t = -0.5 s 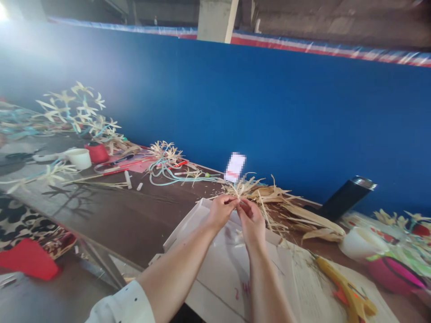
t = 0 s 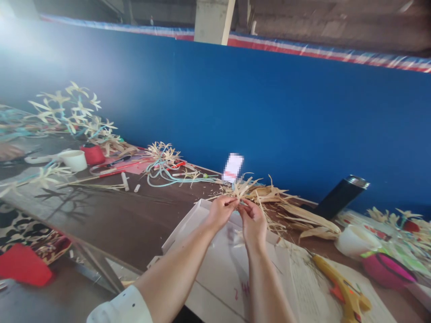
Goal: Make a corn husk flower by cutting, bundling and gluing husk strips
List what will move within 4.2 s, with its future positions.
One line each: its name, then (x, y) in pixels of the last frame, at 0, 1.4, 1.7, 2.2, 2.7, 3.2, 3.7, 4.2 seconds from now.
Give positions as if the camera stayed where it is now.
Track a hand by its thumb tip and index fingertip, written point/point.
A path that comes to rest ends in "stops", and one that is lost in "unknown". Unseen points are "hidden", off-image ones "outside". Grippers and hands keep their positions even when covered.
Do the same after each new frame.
corn husk flower on a blue stem: (239, 194) (243, 199) (245, 200) (246, 201) (245, 201) (245, 200) (236, 192) (234, 191)
left hand: (238, 201)/(240, 200) (241, 203)/(241, 203) (244, 206)/(245, 207) (243, 208)/(245, 210) (243, 207)/(244, 209) (243, 205)/(244, 207) (232, 197)/(235, 199) (231, 197)/(233, 199)
right hand: (241, 205)/(244, 200) (249, 203)/(248, 200) (248, 204)/(246, 204) (248, 204)/(246, 204) (248, 204)/(245, 203) (248, 209)/(253, 200) (267, 203)/(276, 203) (257, 221)/(257, 220)

